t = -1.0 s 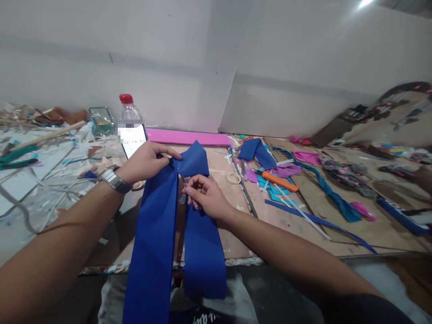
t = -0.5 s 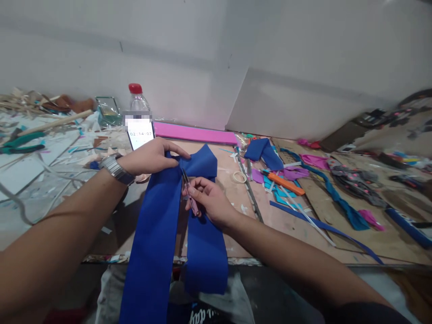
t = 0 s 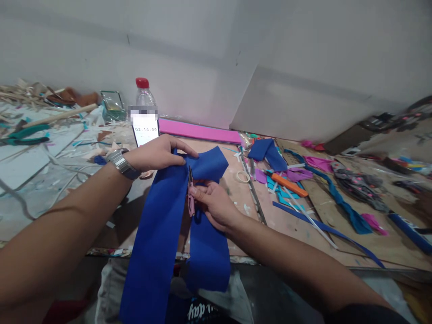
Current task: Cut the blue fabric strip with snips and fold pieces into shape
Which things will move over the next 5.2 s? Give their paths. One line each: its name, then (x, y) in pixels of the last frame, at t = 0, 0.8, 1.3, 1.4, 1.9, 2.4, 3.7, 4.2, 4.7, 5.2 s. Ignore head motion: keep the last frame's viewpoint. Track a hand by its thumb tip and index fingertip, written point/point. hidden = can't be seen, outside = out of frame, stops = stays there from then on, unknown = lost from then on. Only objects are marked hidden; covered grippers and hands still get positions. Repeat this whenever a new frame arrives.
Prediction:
blue fabric strip: (159, 232) (160, 234) (160, 234) (160, 234) (158, 236) (155, 238) stops
left hand: (186, 162)/(197, 158) (187, 163)/(200, 159) (185, 162)/(198, 157) (185, 161)/(199, 156) (183, 160)/(198, 155) (183, 162)/(200, 156) (186, 164)/(203, 157) (186, 166)/(204, 158) (187, 166)/(205, 158) (188, 169)/(207, 161)

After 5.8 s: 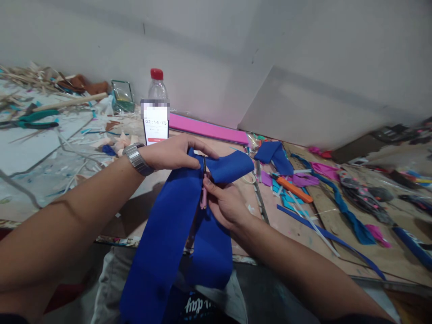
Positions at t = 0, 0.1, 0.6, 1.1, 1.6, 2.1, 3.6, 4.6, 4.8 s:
pink thread snips: (204, 189) (204, 189) (203, 191) (202, 181) (288, 160) (375, 43) (216, 152) stops
blue fabric strip: (164, 234) (164, 234) (164, 235) (174, 223) (209, 198) (223, 194) (218, 204) (188, 175) (179, 177)
blue fabric strip: (213, 247) (213, 247) (213, 247) (215, 244) (255, 190) (352, 26) (228, 139) stops
left hand: (198, 166)/(218, 158) (198, 166)/(219, 158) (197, 165)/(219, 157) (191, 135)/(204, 109) (180, 106)/(187, 101) (171, 89)/(163, 109) (196, 112)/(190, 107) (124, 112)/(116, 102) (146, 116)/(142, 104)
right hand: (202, 178)/(203, 174) (203, 178)/(204, 173) (202, 180)/(205, 174) (193, 189)/(202, 199) (263, 180)/(234, 172) (345, 37)/(363, 22) (208, 167)/(195, 169) (211, 181)/(211, 180) (208, 179)/(207, 180)

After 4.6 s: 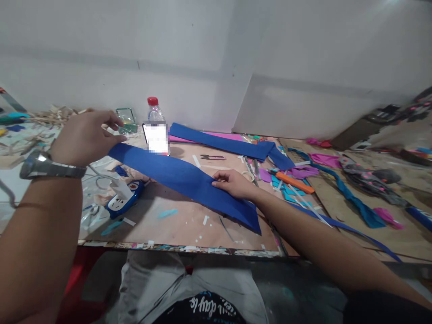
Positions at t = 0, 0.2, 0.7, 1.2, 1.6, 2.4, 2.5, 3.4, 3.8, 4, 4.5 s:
blue fabric strip: (189, 181) (183, 185) (185, 176) (186, 178) (175, 175) (183, 184) (179, 186) (157, 181) (153, 181) stops
left hand: (130, 136)/(123, 129) (147, 137)/(144, 128) (219, 208)/(221, 185) (213, 211)/(214, 190) (217, 209)/(218, 177) (170, 171)/(171, 177) (166, 168)/(164, 176) (197, 190)/(208, 186) (201, 195)/(205, 187) (213, 204)/(220, 187) (219, 215)/(220, 192)
right hand: (211, 184)/(211, 184) (209, 183)/(208, 184) (217, 178)/(213, 175) (224, 185)/(225, 185) (215, 190)/(213, 191) (227, 180)/(226, 180) (226, 181)/(224, 177) (217, 190)/(212, 181) (219, 187)/(219, 185) (217, 186)/(215, 184) (222, 184)/(223, 179)

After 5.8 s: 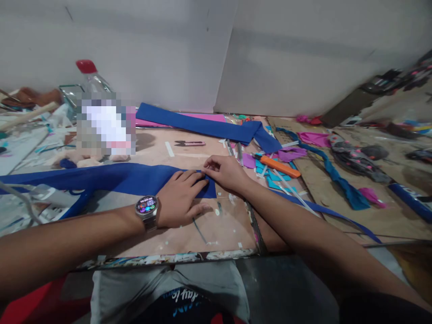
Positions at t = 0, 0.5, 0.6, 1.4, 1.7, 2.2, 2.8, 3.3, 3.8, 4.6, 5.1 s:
left hand: (213, 206)/(210, 182) (211, 205)/(210, 181) (211, 204)/(210, 182) (212, 207)/(210, 184) (212, 206)/(210, 184) (210, 203)/(202, 176) (209, 204)/(204, 176) (209, 203)/(204, 177) (209, 202)/(205, 179) (209, 202)/(205, 179) (210, 209)/(202, 190)
right hand: (204, 170)/(205, 169) (207, 172)/(204, 169) (206, 173)/(204, 169) (204, 176)/(204, 173) (204, 175)/(204, 173) (204, 176)/(204, 173) (203, 176)/(207, 175) (204, 176)/(202, 173) (207, 174)/(202, 173) (209, 173)/(203, 172) (208, 178)/(202, 175)

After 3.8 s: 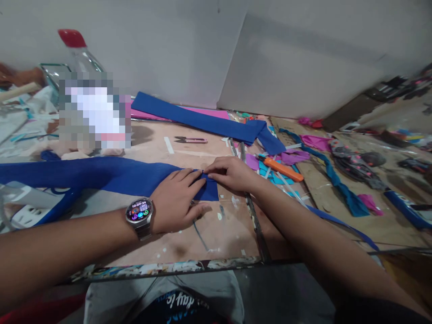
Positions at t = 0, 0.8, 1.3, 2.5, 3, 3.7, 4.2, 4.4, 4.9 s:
left hand: (212, 206)/(207, 180) (212, 206)/(207, 180) (213, 214)/(203, 191) (211, 212)/(205, 184) (211, 210)/(204, 180) stops

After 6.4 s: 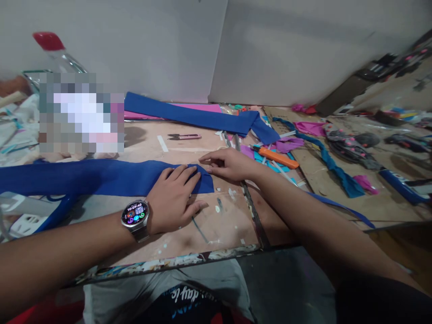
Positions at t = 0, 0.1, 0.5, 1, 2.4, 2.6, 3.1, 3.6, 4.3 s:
right hand: (208, 170)/(199, 161) (206, 170)/(200, 163) (205, 173)/(198, 170) stops

